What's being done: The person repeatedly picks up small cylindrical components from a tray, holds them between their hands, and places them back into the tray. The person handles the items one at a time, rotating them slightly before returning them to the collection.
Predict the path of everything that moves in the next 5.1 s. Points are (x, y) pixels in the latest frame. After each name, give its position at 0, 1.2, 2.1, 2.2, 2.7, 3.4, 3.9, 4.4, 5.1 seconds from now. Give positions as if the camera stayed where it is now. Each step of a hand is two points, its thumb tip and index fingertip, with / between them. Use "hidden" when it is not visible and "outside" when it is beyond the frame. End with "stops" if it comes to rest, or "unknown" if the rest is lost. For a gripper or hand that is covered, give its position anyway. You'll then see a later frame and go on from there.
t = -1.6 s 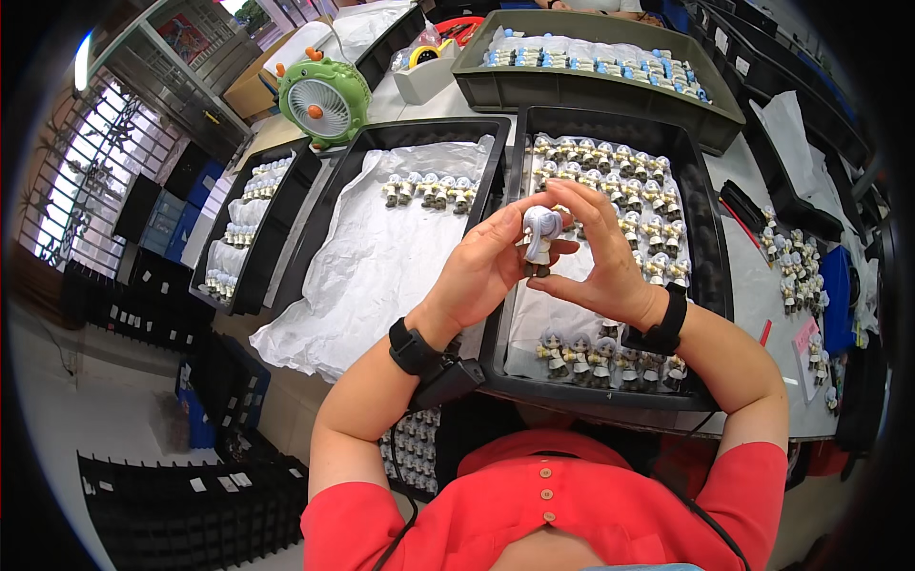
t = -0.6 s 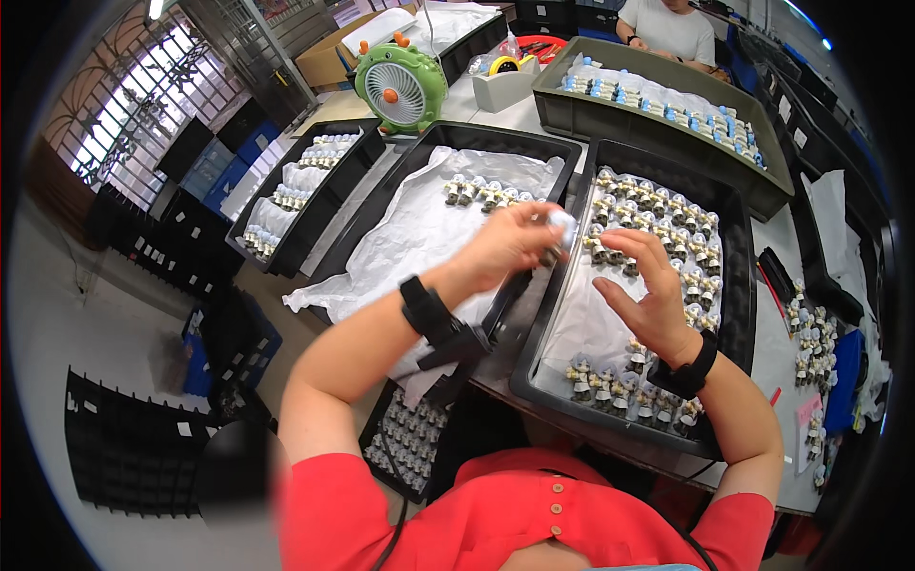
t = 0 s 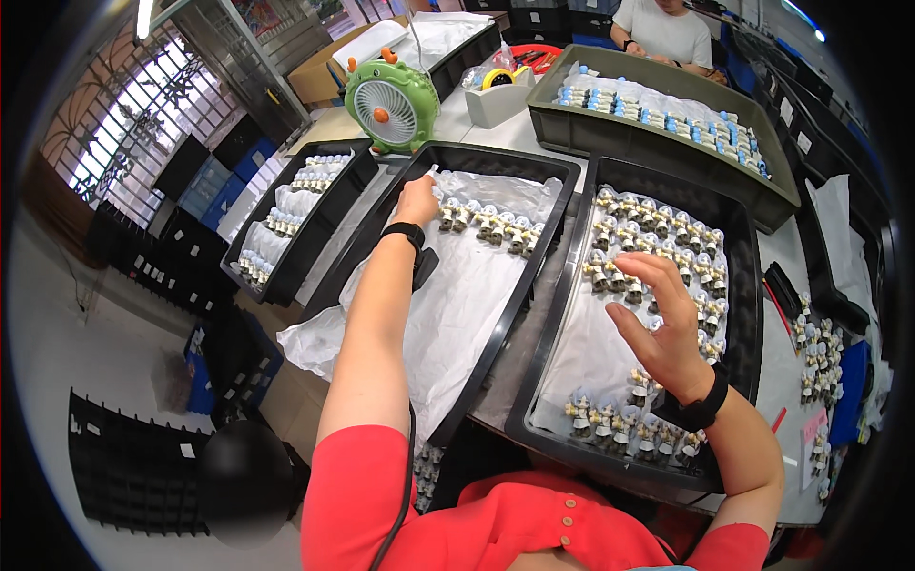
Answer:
crumpled white paper sheet: (450, 293) (450, 293) (450, 293) (450, 293) (450, 293) (424, 322) (410, 323) (405, 309) (404, 312)
left hand: (433, 198)/(431, 184) (443, 204)/(442, 188) (473, 227)/(476, 199) (469, 226)/(471, 200) (459, 222)/(446, 207) (444, 304)/(443, 263) (335, 320)/(318, 287) (309, 365)/(320, 360) (349, 366)/(352, 376)
right hand: (619, 306)/(623, 263) (617, 305)/(617, 273) (620, 303)/(617, 269) (618, 303)/(616, 270) (620, 295)/(619, 266) (613, 295)/(612, 278) (605, 305)/(603, 289) (604, 322)/(600, 302) (611, 335)/(609, 303)

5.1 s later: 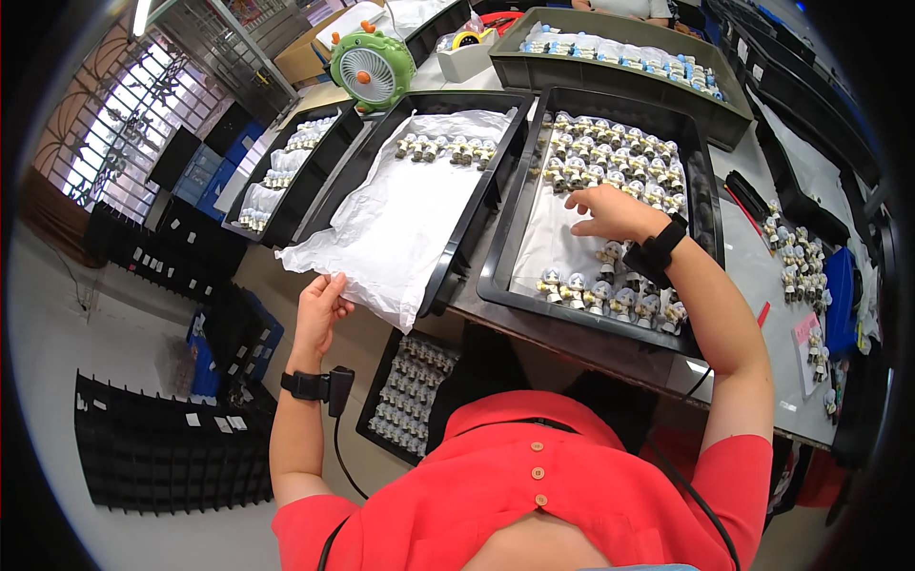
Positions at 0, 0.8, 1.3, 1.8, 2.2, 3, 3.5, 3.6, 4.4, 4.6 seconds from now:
white-haired figurine: (585, 204) (591, 197) (553, 179) (550, 188) (547, 187) (545, 184) (534, 179) (534, 178) (536, 172) (533, 170)
white-haired figurine: (609, 258) (609, 258) (609, 258) (609, 258) (592, 246) (573, 198) (551, 160) stops
crumpled white paper sheet: (389, 228) (399, 211) stops
left hand: (340, 274)/(343, 284) (534, 187)/(532, 154) (558, 194)/(554, 157) (555, 195)/(553, 163) (555, 195)/(551, 161) (554, 195)/(548, 161) (546, 188)/(539, 154) (543, 186)/(539, 152) (546, 185)/(532, 143) (539, 178)/(523, 137)
right hand: (576, 231)/(572, 206) (595, 220)/(578, 181) (558, 198)/(543, 138) (608, 265)/(599, 234) (597, 239)/(595, 228) (562, 228)/(558, 201) (557, 204)/(551, 140) (558, 203)/(554, 138) (557, 213)/(553, 144) (556, 211)/(553, 141)

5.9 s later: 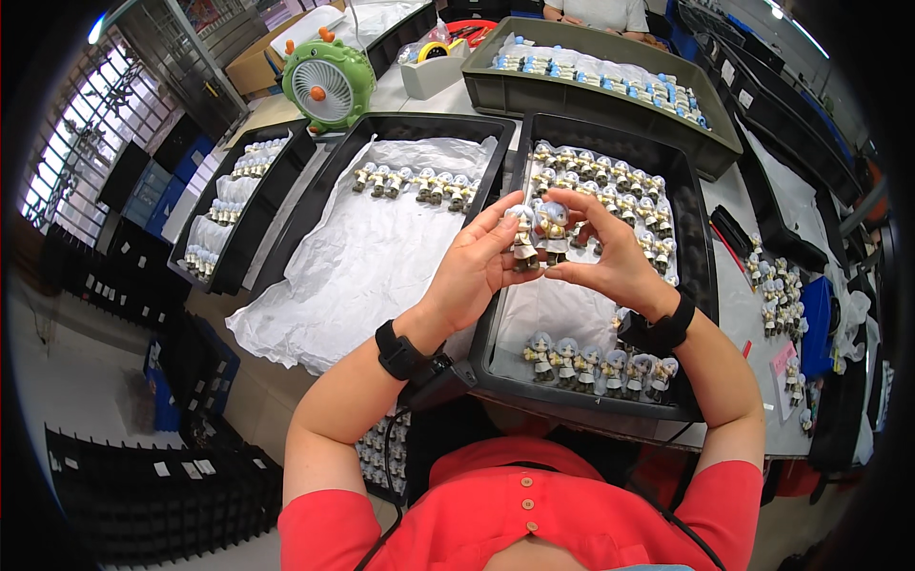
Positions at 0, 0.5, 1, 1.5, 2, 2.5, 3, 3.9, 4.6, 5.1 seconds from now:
white-haired figurine: (523, 237) (525, 239) (511, 230) (510, 239) (512, 241) (505, 238) (503, 238) (478, 223) (260, 343) (281, 316)
white-haired figurine: (553, 233) (554, 236) (563, 227) (564, 228) (547, 255) (558, 244) (557, 239) (522, 219) (267, 342) (296, 314)
crumpled white paper sheet: (362, 261) (362, 261) (362, 261) (362, 261) (362, 261) (362, 261) (362, 261) (362, 261) (407, 266) (408, 193)
left hand: (507, 215)/(522, 197) (507, 216)/(523, 200) (483, 196)/(527, 201) (492, 197)/(539, 207) (550, 260)/(545, 218) (531, 262)/(543, 206) (478, 195)/(535, 209) (455, 164)/(514, 162) (210, 330)/(250, 280) (248, 289)/(300, 262)
right hand: (551, 275)/(551, 197) (554, 274)/(550, 199) (566, 269)/(553, 188) (575, 274)/(553, 189) (557, 277)/(543, 228) (558, 263)/(558, 214) (571, 237)/(552, 203) (563, 224)/(559, 181) (403, 384)/(396, 378) (465, 117)/(459, 122)

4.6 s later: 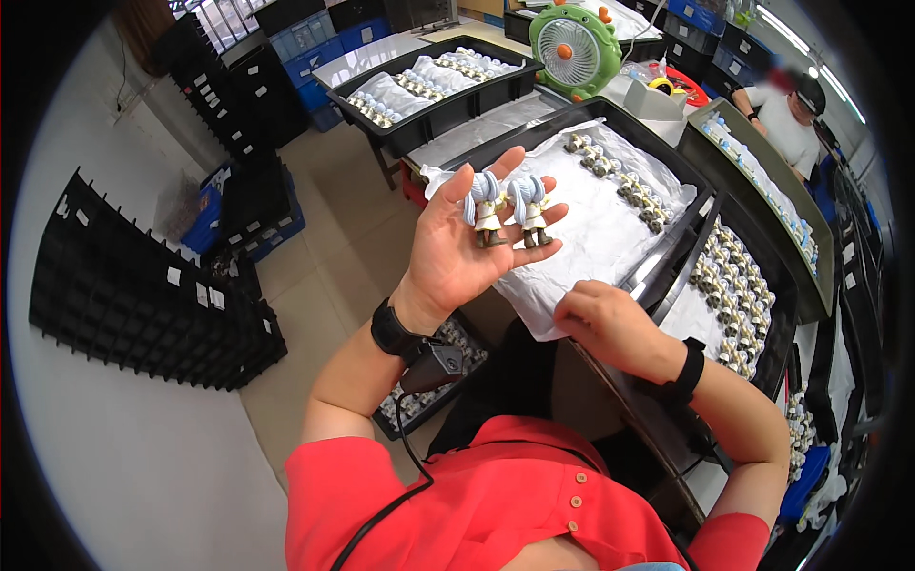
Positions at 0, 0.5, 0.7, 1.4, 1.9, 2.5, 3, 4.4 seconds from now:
white-haired figurine: (486, 208) (516, 200) (574, 210) (611, 227) (627, 235) (639, 232) (626, 224) (641, 222)
white-haired figurine: (530, 211) (555, 207) (592, 218) (631, 226) (652, 232) stops
white-haired figurine: (660, 363) (660, 363) (660, 363) (660, 363) (660, 363) (660, 363) (660, 363) (694, 281)
white-haired figurine: (674, 378) (674, 378) (674, 378) (674, 378) (674, 378) (674, 378) (674, 378) (735, 297)
crumpled white paper sheet: (579, 236) (594, 180) (611, 133) (642, 145) (638, 162) stops
left hand: (460, 161)/(521, 151) (516, 157)/(565, 173) (596, 177)/(608, 200) (652, 224)/(623, 213) (624, 240)/(617, 212) (635, 254)/(631, 213) (621, 241)/(630, 209) (710, 292)/(713, 286)
right hand: (567, 325)/(564, 317) (697, 162)/(690, 162) (724, 153)/(717, 152) (748, 137)/(747, 136) (754, 163)/(751, 162) (765, 239)/(756, 230) (707, 310)/(700, 299) (703, 311)/(727, 264)

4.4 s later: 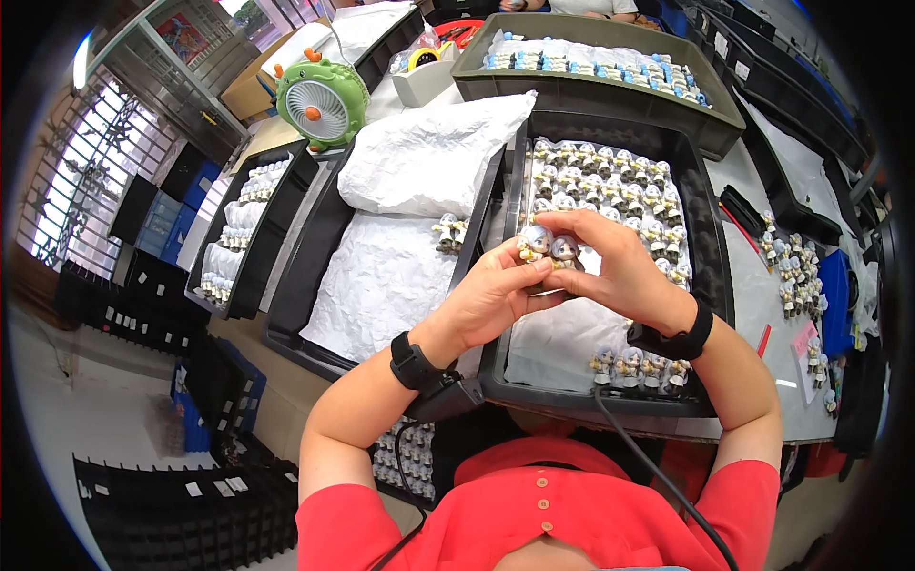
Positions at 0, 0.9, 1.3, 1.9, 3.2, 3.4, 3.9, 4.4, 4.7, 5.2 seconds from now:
white-haired figurine: (535, 248) (522, 238) (520, 247) (519, 249) (522, 246) (517, 248) (507, 248) (485, 245) (514, 251) (517, 251)
white-haired figurine: (563, 257) (551, 237) (553, 242) stops
left hand: (544, 260)/(557, 240) (535, 260)/(533, 201) (504, 231)/(535, 210) (475, 206)/(536, 209) (517, 242)/(523, 208) (516, 241)/(523, 216) (508, 240)/(508, 211) (499, 231)/(507, 216) (474, 208)/(519, 213) (485, 216)/(525, 210)
right hand: (554, 283)/(545, 213) (548, 284)/(550, 203) (547, 285)/(551, 194) (552, 283)/(544, 206) (555, 292)/(558, 196) (560, 290)/(559, 198) (558, 281)/(558, 193) (560, 279)/(549, 205) (565, 273)/(551, 202) (565, 275)/(546, 199)

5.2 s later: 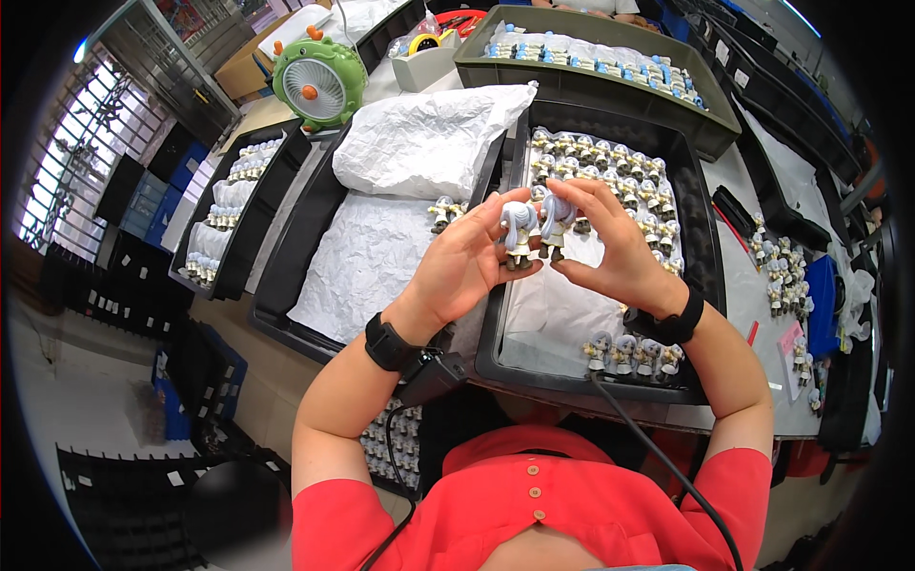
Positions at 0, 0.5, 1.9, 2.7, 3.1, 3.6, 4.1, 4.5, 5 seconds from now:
white-haired figurine: (518, 234) (519, 222) (508, 245) (520, 236) (431, 197) (407, 214) (395, 215) (406, 216) (387, 211)
white-haired figurine: (555, 227) (556, 226) (557, 225) (549, 232) (452, 198) (424, 210) (413, 207) (424, 209) (420, 210)
left hand: (490, 197)/(528, 194) (529, 238)/(530, 185) (509, 215)/(517, 207) (558, 248)/(548, 209) (462, 215)/(457, 178) (427, 210)/(419, 201) (400, 210)/(399, 206) (410, 209)/(406, 211) (396, 210)/(377, 207)
right hand: (566, 260)/(553, 183) (566, 259)/(563, 176) (566, 263)/(553, 192) (562, 268)/(541, 205) (562, 268)/(557, 183) (567, 250)/(556, 182) (564, 254)/(548, 207) (565, 256)/(548, 214) (566, 256)/(551, 220)

